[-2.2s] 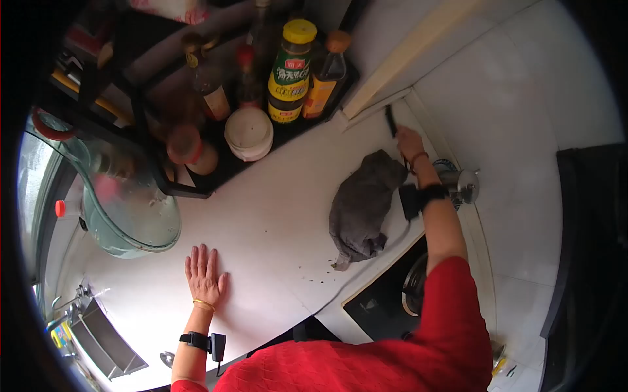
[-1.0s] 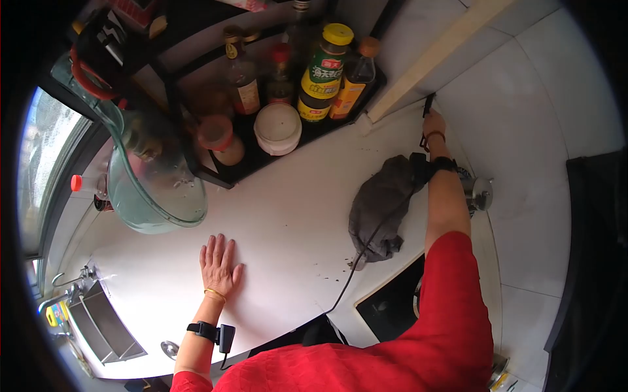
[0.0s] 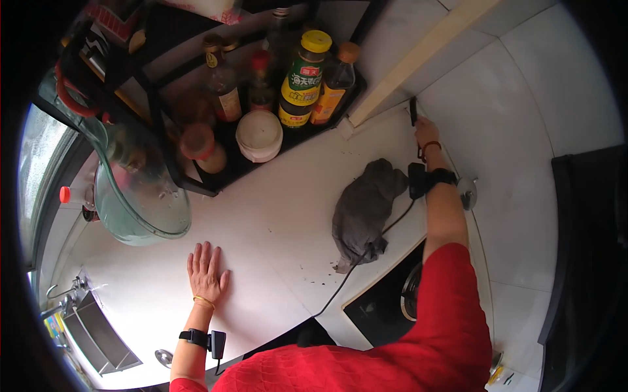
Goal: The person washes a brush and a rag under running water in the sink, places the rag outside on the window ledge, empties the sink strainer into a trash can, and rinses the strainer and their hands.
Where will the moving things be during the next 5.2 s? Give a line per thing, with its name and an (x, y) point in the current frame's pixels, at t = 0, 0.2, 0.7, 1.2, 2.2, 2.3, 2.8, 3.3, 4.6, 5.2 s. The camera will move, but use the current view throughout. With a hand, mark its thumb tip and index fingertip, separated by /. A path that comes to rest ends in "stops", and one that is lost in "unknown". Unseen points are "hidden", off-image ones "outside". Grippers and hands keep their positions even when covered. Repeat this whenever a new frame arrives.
black long-handled cleaning brush: (414, 116) (417, 116) (412, 118) (391, 138) (246, 266) (226, 264) (199, 273) stops
gray rag: (365, 213) (365, 213) (365, 213) (365, 213) (365, 213) (365, 213) (421, 174) (396, 138) (365, 154) (371, 190)
right hand: (417, 122)/(416, 116) (421, 120)/(423, 112) (415, 123)/(414, 117) (397, 147)/(396, 139) (313, 272)/(315, 246) (340, 237)/(355, 210) (441, 164)/(453, 148) (382, 143)/(389, 123) (358, 167)/(351, 146) (362, 203)/(357, 175)

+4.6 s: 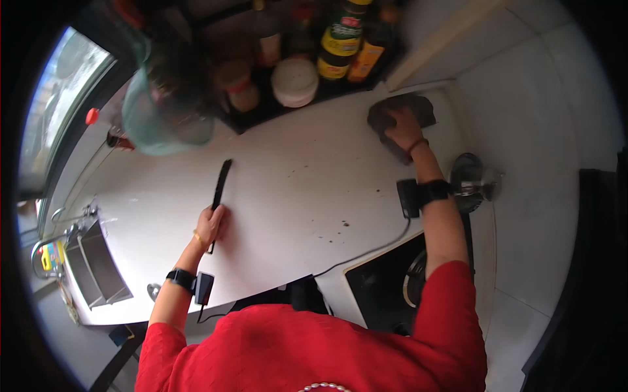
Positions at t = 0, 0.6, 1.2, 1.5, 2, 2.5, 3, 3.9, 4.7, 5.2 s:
black long-handled cleaning brush: (216, 201) (213, 205) (214, 205) (214, 206) (211, 206) (210, 205) (208, 205) (168, 262) (124, 306) (117, 309)
gray rag: (397, 120) (398, 156) (395, 214) (396, 212) (325, 221) (321, 189) (344, 130) (365, 211) (190, 256) (296, 243)
left hand: (223, 205)/(227, 216) (219, 208)/(225, 218) (219, 208)/(226, 218) (220, 209)/(227, 218) (217, 211)/(223, 219) (216, 209)/(223, 217) (211, 210)/(219, 216) (173, 265)/(185, 267) (127, 309)/(134, 309) (119, 310)/(126, 310)
right hand: (388, 130)/(385, 109) (386, 169)/(387, 140) (405, 223)/(413, 199) (388, 229)/(406, 205) (321, 223)/(336, 204) (314, 206)/(328, 180) (332, 143)/(342, 115) (355, 226)/(367, 196) (191, 270)/(186, 245) (289, 258)/(309, 233)

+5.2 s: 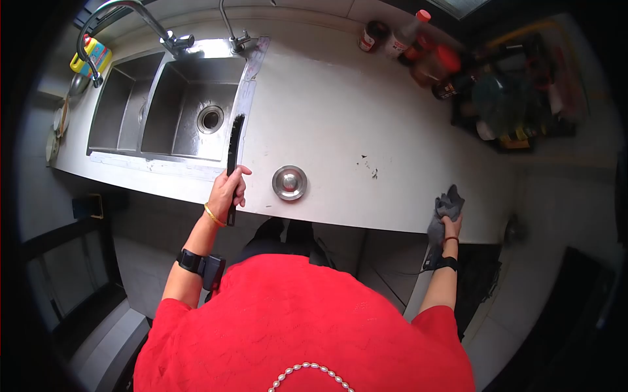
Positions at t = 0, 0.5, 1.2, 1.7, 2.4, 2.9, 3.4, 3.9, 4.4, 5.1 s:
black long-handled cleaning brush: (232, 165) (274, 148) (243, 149) (176, 130) (129, 136) (138, 132) (149, 129) (190, 128) (294, 188) (264, 150)
gray rag: (446, 209) (407, 179) (450, 181) (384, 165) (269, 110) (304, 120) (287, 128) (375, 170) stops
round steel sink stopper with dark underside: (289, 183) (289, 183) (289, 183) (289, 183) (289, 183) (289, 183) (289, 183) (289, 183) (300, 180) (256, 169)
left hand: (239, 169)/(248, 175) (282, 152)/(288, 159) (249, 152)/(255, 155) (178, 131)/(187, 132) (130, 135)/(137, 134) (139, 132)/(147, 132) (151, 129)/(158, 130) (190, 138)/(190, 138) (287, 185)/(297, 184) (257, 162)/(260, 142)
right hand: (444, 215)/(460, 207) (423, 186)/(442, 172) (447, 186)/(460, 173) (362, 160)/(381, 144) (216, 96)/(219, 88) (258, 113)/(274, 96) (242, 114)/(258, 92) (357, 165)/(376, 155) stops

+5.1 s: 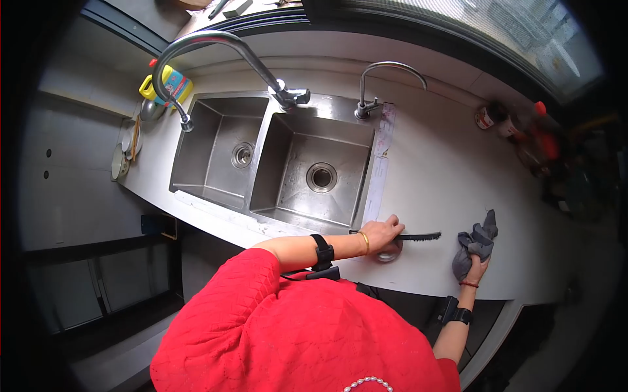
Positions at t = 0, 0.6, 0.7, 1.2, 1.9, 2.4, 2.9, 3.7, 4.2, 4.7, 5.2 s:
black long-handled cleaning brush: (400, 237) (398, 191) (399, 157) (369, 151) (215, 168) (209, 164) (194, 159) (203, 137) (208, 148) (203, 139) (202, 156)
gray rag: (474, 245) (474, 244) (473, 244) (475, 242) (379, 255) (281, 201) (245, 167) stops
round steel sink stopper with dark underside: (389, 251) (389, 190) (398, 144) (382, 123) stops
left hand: (393, 248)/(397, 229) (389, 192)/(390, 184) (389, 151)/(390, 145) (367, 154)/(367, 140) (218, 173)/(225, 171) (209, 158)/(219, 159) (194, 155)/(200, 149) (203, 139)/(209, 137) (211, 137)/(218, 140) (203, 137)/(203, 144) (196, 155)/(203, 157)
right hand: (473, 249)/(482, 241) (472, 250)/(482, 242) (472, 250)/(482, 243) (472, 249)/(481, 241) (346, 259)/(369, 254) (237, 203)/(251, 190) (251, 137)/(253, 115) (270, 214)/(284, 205) (210, 199)/(211, 181) (213, 139)/(216, 138) (218, 132)/(220, 130)

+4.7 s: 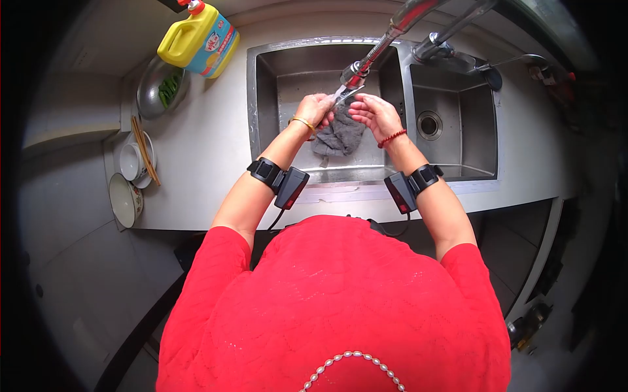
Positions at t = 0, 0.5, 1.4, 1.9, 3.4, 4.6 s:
black long-handled cleaning brush: (332, 101) (329, 127) (370, 129) (347, 137) (378, 156) (345, 141)
gray rag: (339, 133) (339, 133) (339, 133) (339, 133) (347, 127) (340, 112)
left hand: (333, 99)/(333, 108) (330, 127)/(330, 128) (342, 94)/(345, 96) (325, 95)/(326, 94) (322, 135)/(312, 134) (321, 105)/(317, 106)
right hand: (365, 98)/(357, 98) (348, 90)/(344, 88) (365, 95)/(359, 96) (329, 95)/(323, 103) (373, 155)/(371, 150) (341, 132)/(334, 128)

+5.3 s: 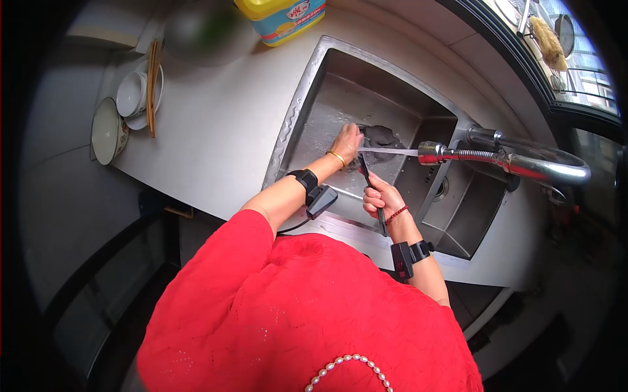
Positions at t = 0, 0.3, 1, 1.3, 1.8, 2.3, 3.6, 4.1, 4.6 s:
black long-handled cleaning brush: (371, 186) (372, 182) (376, 178) (375, 176) (372, 181) (367, 187) (530, 123) hidden hidden
left hand: (360, 135)/(356, 132) (366, 146)/(363, 141) (353, 133)/(348, 134) (358, 137)/(359, 140) (354, 127)/(354, 129) (349, 125)/(350, 127) (340, 152)/(339, 148) (338, 152)/(337, 148) (347, 150)/(347, 146)
right hand: (371, 177)/(365, 171) (372, 175)/(365, 169) (378, 172)/(372, 165) (374, 165)/(368, 161) (373, 172)/(364, 166) (369, 179)/(359, 170) (532, 124)/(537, 117) (567, 78)/(558, 78) (540, 75)/(546, 79)

